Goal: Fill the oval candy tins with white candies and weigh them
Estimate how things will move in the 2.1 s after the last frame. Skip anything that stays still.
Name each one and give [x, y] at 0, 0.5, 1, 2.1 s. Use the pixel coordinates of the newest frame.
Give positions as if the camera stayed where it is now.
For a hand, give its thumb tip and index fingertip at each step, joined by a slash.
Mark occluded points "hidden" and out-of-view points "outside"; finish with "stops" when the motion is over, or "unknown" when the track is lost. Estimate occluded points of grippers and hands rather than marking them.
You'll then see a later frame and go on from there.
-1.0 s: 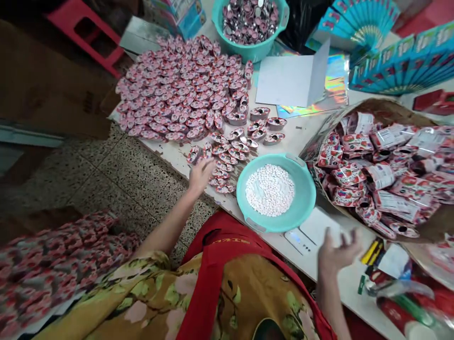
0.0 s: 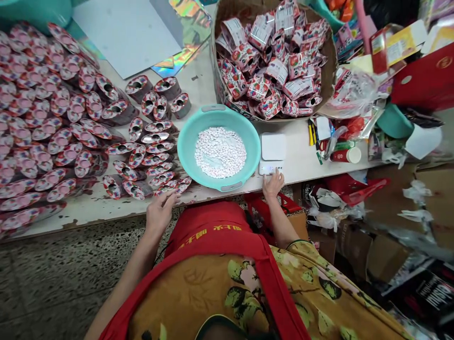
left hand: [176, 194]/[177, 190] [204, 195]/[201, 191] [242, 194]/[239, 190] [270, 148]/[260, 147]
right hand: [266, 175]/[269, 173] [267, 176]/[274, 170] [270, 177]/[275, 171] [282, 173]/[280, 175]

